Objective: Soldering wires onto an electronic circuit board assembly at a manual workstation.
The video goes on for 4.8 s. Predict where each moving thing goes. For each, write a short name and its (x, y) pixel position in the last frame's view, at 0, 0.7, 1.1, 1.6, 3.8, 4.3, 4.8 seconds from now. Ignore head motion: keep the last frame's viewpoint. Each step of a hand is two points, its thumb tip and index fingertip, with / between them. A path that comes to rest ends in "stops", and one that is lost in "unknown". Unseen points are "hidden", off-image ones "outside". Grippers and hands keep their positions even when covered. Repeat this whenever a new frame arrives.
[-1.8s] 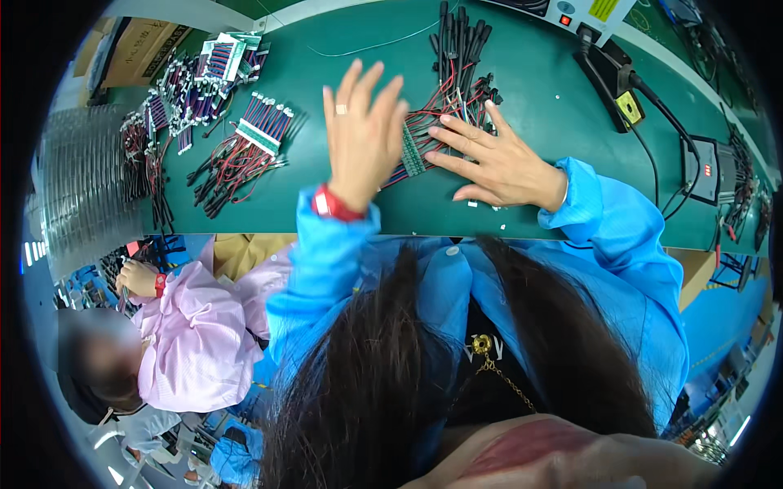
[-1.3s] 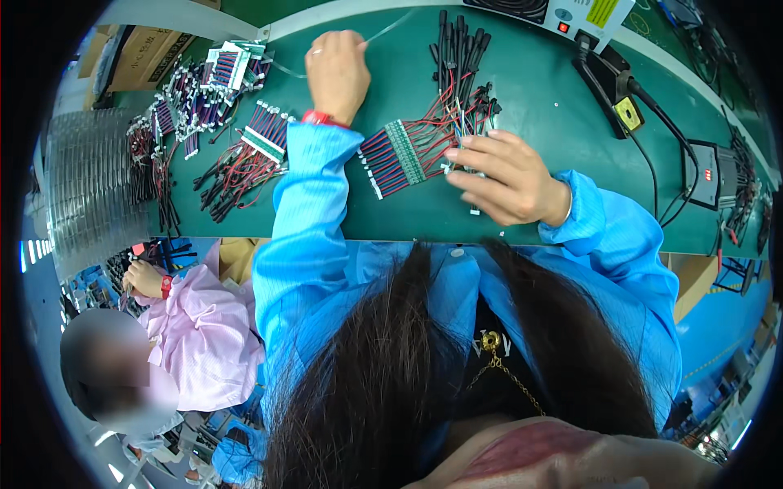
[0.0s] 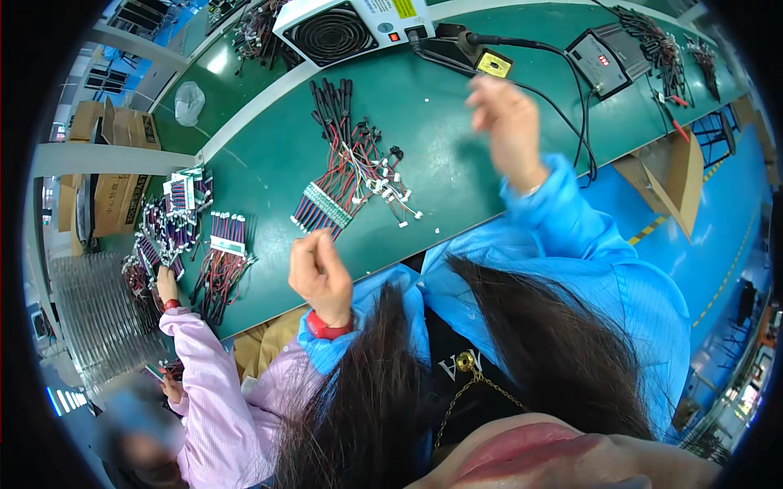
black soldering iron: (475, 39) (510, 36) (504, 24) (319, 151) (359, 165) stops
thin solder wire: (293, 241) (266, 260) (263, 263) (264, 239) (272, 237) stops
left hand: (323, 235)/(327, 235) (309, 233)/(302, 228) (308, 221)/(306, 222) (317, 201)/(317, 203) (325, 197)/(319, 196) stops
right hand: (473, 95)/(467, 89) (529, 39)/(530, 35) (525, 53)/(518, 28) (321, 151)/(308, 151) (352, 172)/(347, 163) stops

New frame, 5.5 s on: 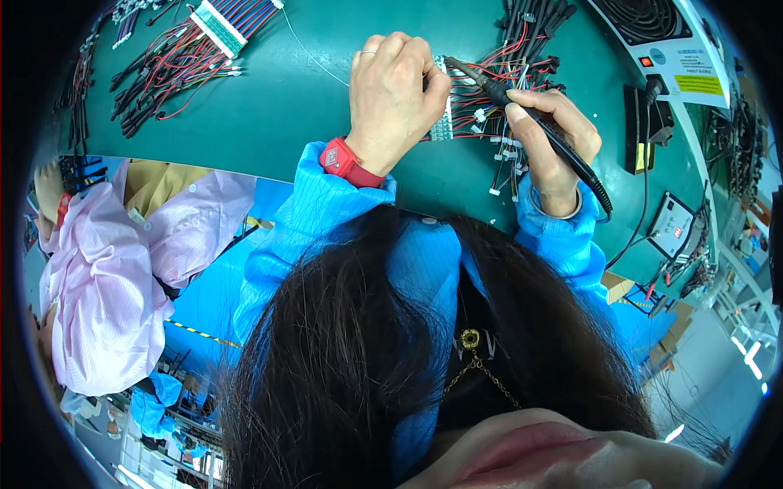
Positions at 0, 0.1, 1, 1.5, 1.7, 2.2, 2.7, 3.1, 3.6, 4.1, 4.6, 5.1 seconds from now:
black soldering iron: (504, 97) (506, 99) (530, 89) (532, 125) (533, 136) (518, 82) (523, 91) (514, 96) (533, 113) (552, 101) (519, 97) (509, 99)
thin solder wire: (316, 62) (317, 62) (349, 99) (447, 146) (482, 168) (337, 48) (328, 58) (314, 72) (311, 71) stops
left hand: (429, 71)/(422, 71) (430, 72)/(422, 72) (452, 137)/(442, 132) (491, 177)/(486, 172) (465, 172)/(465, 167) (434, 122)/(434, 117) (428, 97)/(422, 95) (425, 86)/(417, 86) (417, 82)/(411, 86) (412, 81)/(405, 85) (419, 77)/(411, 80) (424, 81)/(416, 81)
right hand: (512, 110)/(514, 94) (514, 111)/(516, 95) (528, 118)/(525, 77) (522, 150)/(522, 154) (512, 159)/(515, 159) (543, 104)/(527, 108) (551, 113)/(528, 101) (536, 111)/(520, 85) (544, 124)/(539, 104) (582, 102)/(559, 86) (537, 104)/(527, 92) (522, 105)/(516, 94)

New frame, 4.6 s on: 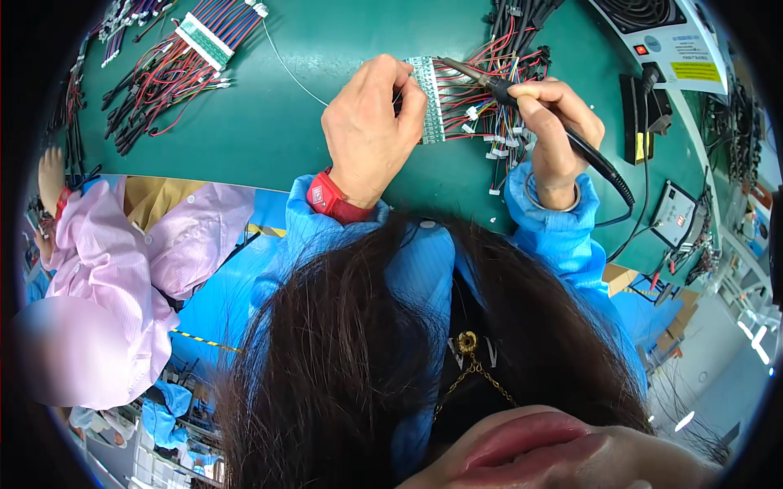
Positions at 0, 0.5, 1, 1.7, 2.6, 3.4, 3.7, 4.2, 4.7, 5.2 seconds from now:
black soldering iron: (510, 94) (499, 96) (497, 98) (489, 100) (493, 98) (634, 123) (670, 143) (525, 107) (493, 100) (492, 100)
thin solder wire: (292, 76) (295, 75) (296, 74) (295, 68) (291, 68) (311, 75) (312, 84) (305, 73) stops
right hand: (528, 100)/(517, 89) (513, 102)/(507, 91) (510, 103)/(504, 91) (502, 107)/(497, 94) (506, 105)/(499, 93) (637, 137)/(640, 125) (674, 156)/(678, 149) (536, 114)/(530, 99) (503, 106)/(498, 95) (508, 106)/(498, 93)

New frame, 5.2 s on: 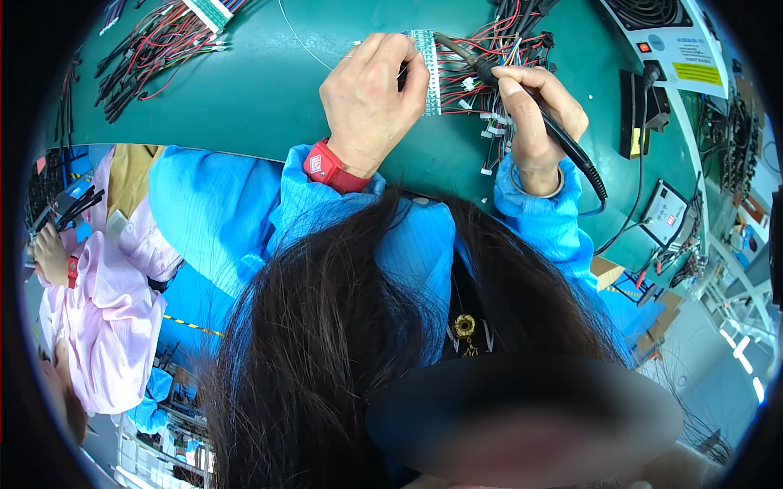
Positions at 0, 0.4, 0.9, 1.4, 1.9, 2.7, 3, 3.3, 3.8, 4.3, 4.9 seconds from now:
black soldering iron: (493, 77) (512, 80) (539, 82) (522, 77) (500, 77) (496, 77) (495, 79) (522, 81) (580, 73) (503, 87) (543, 82)
thin solder wire: (300, 42) (296, 38) (298, 24) (292, 37) (287, 30) (290, 32) (290, 33) (291, 32) (307, 27) (460, 124) (498, 118)
left hand: (413, 56)/(407, 58) (411, 55)/(403, 57) (408, 54)/(399, 56) (420, 61)/(416, 59) (407, 55)/(403, 56) (414, 52)/(407, 54) (415, 52)/(408, 54) (413, 53)/(409, 55) (404, 43)/(395, 42) (455, 121)/(444, 117) (472, 128)/(469, 123)
right hand: (509, 84)/(500, 70) (518, 91)/(520, 76) (552, 91)/(546, 75) (542, 84)/(534, 68) (514, 83)/(509, 71) (508, 82)/(503, 70) (508, 83)/(502, 71) (533, 85)/(527, 71) (607, 98)/(590, 62) (487, 113)/(484, 107) (530, 106)/(521, 102)

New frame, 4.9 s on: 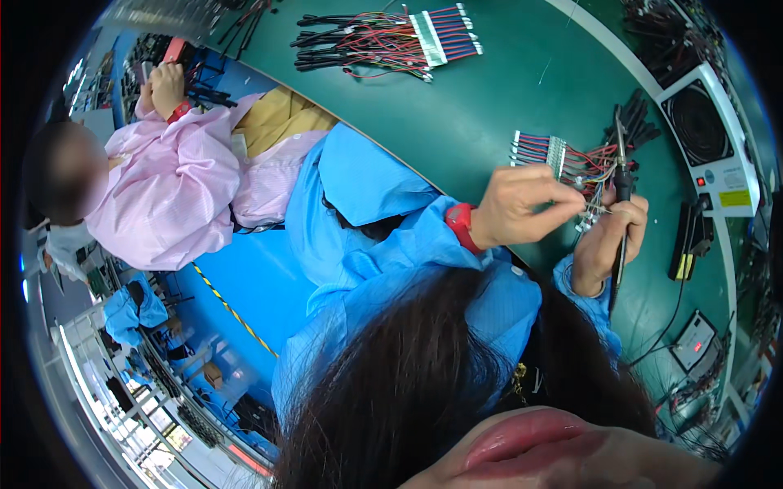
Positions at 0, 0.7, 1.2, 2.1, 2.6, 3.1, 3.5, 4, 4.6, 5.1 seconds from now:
black soldering iron: (623, 188) (599, 183) (609, 179) (632, 192) (633, 187) (624, 183) (648, 174) (660, 189) (608, 186) (595, 180)
thin solder wire: (592, 205) (484, 116) (479, 114) (483, 112) (480, 115) (485, 112) (489, 109) (503, 113) (484, 110) (480, 114)
circuit board strip with wires: (555, 160) (553, 171) (556, 167) (550, 168) (548, 169) (542, 166) (556, 169) (566, 181) (551, 170) (550, 168)
left hand: (576, 207)/(576, 202) (543, 172)/(540, 172) (539, 154)/(538, 153) (537, 155)/(537, 154) (535, 157)/(536, 157) (529, 159)/(531, 149) (554, 161)/(546, 154) (566, 166)/(559, 157) (539, 159)/(540, 157) (540, 162)/(544, 150)
right hand: (612, 202)/(607, 200) (623, 205)/(603, 193) (635, 203)/(614, 187) (647, 199)/(639, 189) (668, 181)/(643, 181) (641, 176)/(634, 174) (655, 178)/(648, 169) (665, 191)/(660, 185) (612, 183)/(618, 184) (594, 177)/(600, 177)

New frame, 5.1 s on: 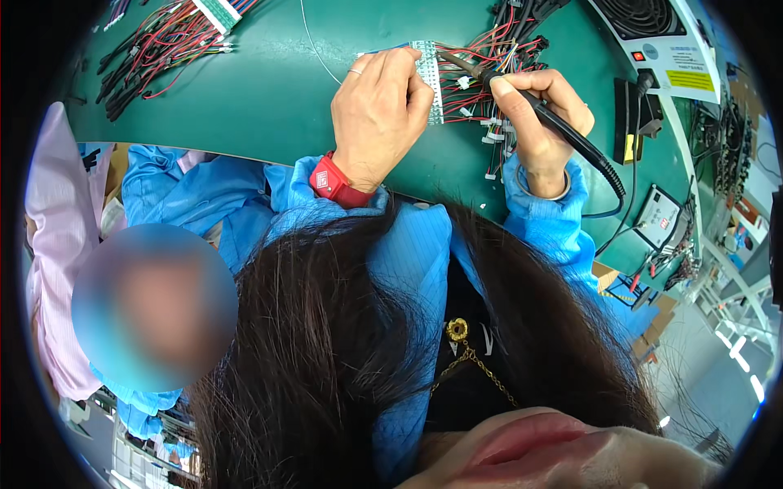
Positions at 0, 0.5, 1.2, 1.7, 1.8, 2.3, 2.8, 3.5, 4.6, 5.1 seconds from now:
black soldering iron: (498, 84) (498, 85) (493, 88) (493, 90) (492, 90) (493, 91) (492, 86) (522, 93) (542, 105) (493, 88)
left hand: (415, 79)/(415, 62) (414, 75)/(413, 71) (414, 71)/(418, 63) (414, 72)/(415, 69) (414, 72)/(415, 69) (417, 71)/(417, 69) (414, 70)/(413, 68) (412, 71)/(412, 69) (414, 92)/(415, 90) unknown
right hand: (495, 81)/(505, 77) (495, 84)/(504, 81) (487, 96)/(500, 90) (488, 98)/(501, 92) (488, 98)/(499, 92) (489, 98)/(499, 93) (487, 93)/(499, 87) (513, 97)/(532, 102) (540, 104)/(547, 98) (490, 93)/(498, 88)

